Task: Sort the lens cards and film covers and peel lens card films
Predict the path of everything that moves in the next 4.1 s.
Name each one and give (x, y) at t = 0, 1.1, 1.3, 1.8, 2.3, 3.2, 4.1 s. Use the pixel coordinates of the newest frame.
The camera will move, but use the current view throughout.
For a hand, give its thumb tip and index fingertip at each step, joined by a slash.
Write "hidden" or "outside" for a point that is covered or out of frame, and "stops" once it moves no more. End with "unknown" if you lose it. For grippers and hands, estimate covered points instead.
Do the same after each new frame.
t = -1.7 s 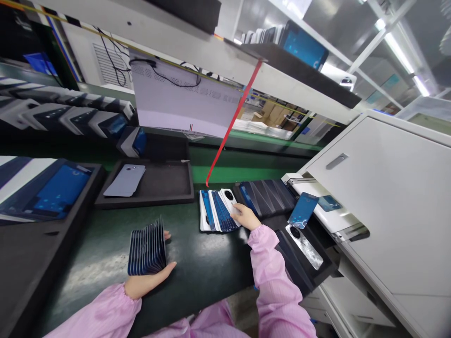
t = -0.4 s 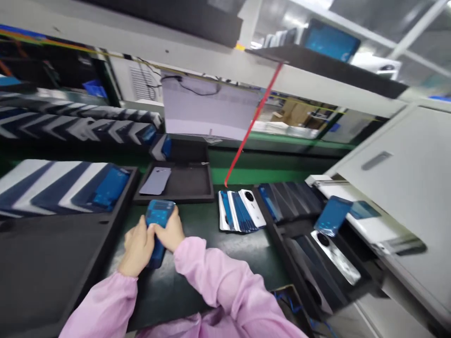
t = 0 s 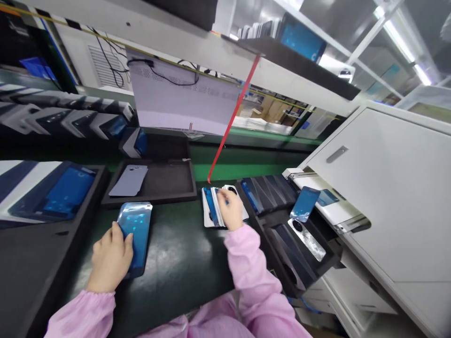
main stack of white phone backs: (235, 201) (234, 196) (232, 200) (209, 214) (192, 235) (178, 260) (178, 264)
left hand: (131, 233)/(116, 222) (196, 252)/(199, 233) (199, 255)/(203, 237) (210, 227)/(203, 213) (190, 232)/(192, 229) (174, 265)/(180, 261) (174, 253)/(174, 234)
right hand: (217, 197)/(215, 191) (228, 202)/(231, 204) (230, 207)/(232, 209) (222, 226)/(217, 220) (194, 259)/(190, 252) (189, 253)/(192, 246) (189, 264)/(188, 237)

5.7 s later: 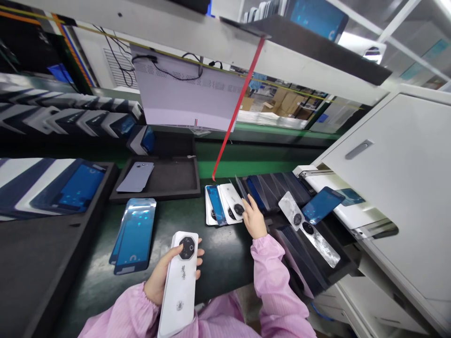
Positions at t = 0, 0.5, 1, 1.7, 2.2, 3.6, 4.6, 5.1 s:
main stack of white phone backs: (180, 282) (176, 273) (163, 269) (166, 261) (174, 275) (178, 281) (171, 295) (167, 302)
thick bunch of white phone backs: (241, 193) (246, 191) (182, 247) (202, 223) (186, 235) hidden hidden hidden
left hand: (187, 245)/(199, 241) (181, 236)/(195, 233) (160, 234)/(172, 228) (161, 233)/(176, 223) (172, 244)/(186, 230) (176, 261)/(194, 257) unknown
right hand: (246, 211)/(240, 199) (248, 203)/(250, 195) (194, 253)/(191, 245) (208, 237)/(212, 220) (197, 244)/(200, 229) (217, 232)/(209, 229) (194, 275)/(174, 283) (202, 277)/(195, 239)

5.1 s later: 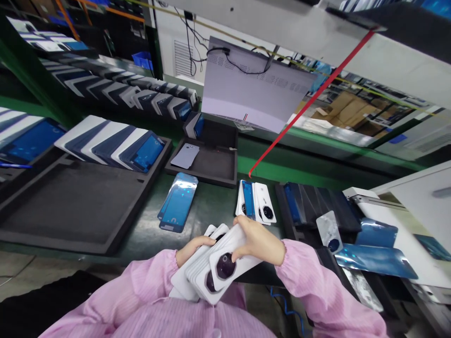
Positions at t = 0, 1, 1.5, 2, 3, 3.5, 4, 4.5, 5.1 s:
main stack of white phone backs: (199, 269) (206, 219) (227, 222) (220, 222) (212, 221) (235, 263) (240, 275) (238, 260) (234, 258)
small bunch of white phone backs with blue film: hidden hidden hidden (274, 205) (281, 201) (250, 236) (254, 239) (258, 245) (255, 242)
left hand: (215, 242)/(225, 248) (215, 238)/(212, 199) (232, 250)/(226, 207) (228, 240)/(224, 221) (216, 232)/(225, 214) (226, 262)/(238, 236) (230, 275)/(243, 246) (227, 267)/(235, 235) (228, 277)/(234, 235)
right hand: (231, 261)/(230, 226) (208, 224)/(213, 209) (213, 249)/(231, 214) (244, 231)/(255, 200) (284, 216)/(286, 210) (256, 247)/(249, 231) (256, 236)/(247, 223) (251, 232)/(240, 228) (269, 245)/(243, 222)

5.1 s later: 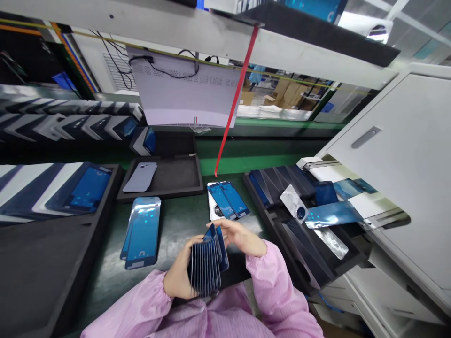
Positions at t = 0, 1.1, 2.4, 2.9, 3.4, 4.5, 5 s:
main stack of white phone backs: (206, 268) (191, 248) (184, 248) (178, 247) (175, 240) (187, 253) (204, 252)
small bunch of white phone backs with blue film: (218, 244) (216, 251) (213, 251) (231, 221) (247, 219) (202, 257) hidden
left hand: (209, 288)/(204, 242) (186, 266)/(203, 265) (188, 257)/(199, 259) (180, 266)/(200, 234) (182, 259)/(193, 230) (198, 285)/(206, 260) unknown
right hand: (229, 243)/(207, 226) (221, 228)/(221, 210) (223, 226)/(223, 216) (239, 211)/(239, 210) (254, 214)/(260, 206) (202, 269)/(205, 237) (211, 288)/(213, 217)

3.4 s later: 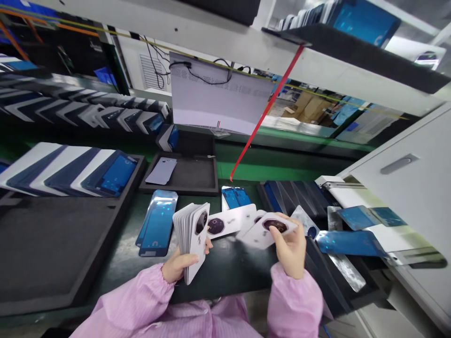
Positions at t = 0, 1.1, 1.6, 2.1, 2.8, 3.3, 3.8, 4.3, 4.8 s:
main stack of white phone backs: (192, 238) (201, 252) (218, 255) (206, 245) (193, 234) (194, 231) (201, 242) (193, 235) (190, 235)
small bunch of white phone backs with blue film: (263, 229) (218, 259) hidden hidden hidden hidden hidden hidden hidden
few white phone backs with blue film: (236, 197) (236, 197) (236, 197) (242, 204) (252, 204) (205, 233) hidden hidden hidden
left hand: (198, 257)/(208, 231) (207, 286)/(217, 263) unknown
right hand: (272, 225)/(279, 218) (217, 271)/(223, 240) (222, 292)/(231, 221) (244, 220)/(246, 206) (256, 211)/(255, 202) (213, 239)/(211, 218) (229, 216)/(239, 199) (231, 218)/(233, 206) (239, 220)/(240, 210)

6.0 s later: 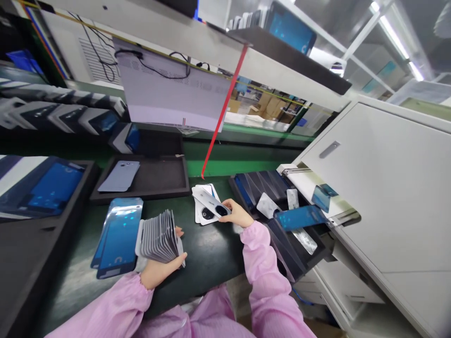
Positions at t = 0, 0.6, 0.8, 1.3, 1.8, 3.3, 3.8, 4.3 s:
main stack of white phone backs: (160, 238) (162, 237) (162, 235) (161, 245) (162, 256) (187, 246) (158, 234) (161, 238)
few white phone backs with blue film: (211, 203) (212, 206) (217, 200) (171, 229) (182, 229) hidden hidden hidden
single phone back with blue film: hidden (204, 210) (206, 209) (184, 211) stops
white phone backs with round lens: (204, 212) (204, 212) (204, 212) (204, 212) (204, 212) (204, 212) (204, 198) (200, 198)
left hand: (182, 251)/(179, 234) (183, 252)/(181, 233) (182, 255)/(181, 234) (159, 245)/(175, 235) (159, 244)/(184, 245) (191, 269)/(184, 227) (180, 248)/(179, 240) (182, 253)/(182, 245)
right hand: (218, 221)/(221, 206) (220, 219)/(223, 207) (223, 213)/(225, 205) (184, 256)/(182, 230) (213, 236)/(192, 226) (167, 293)/(192, 227) (202, 204)/(209, 200) (200, 201)/(205, 194)

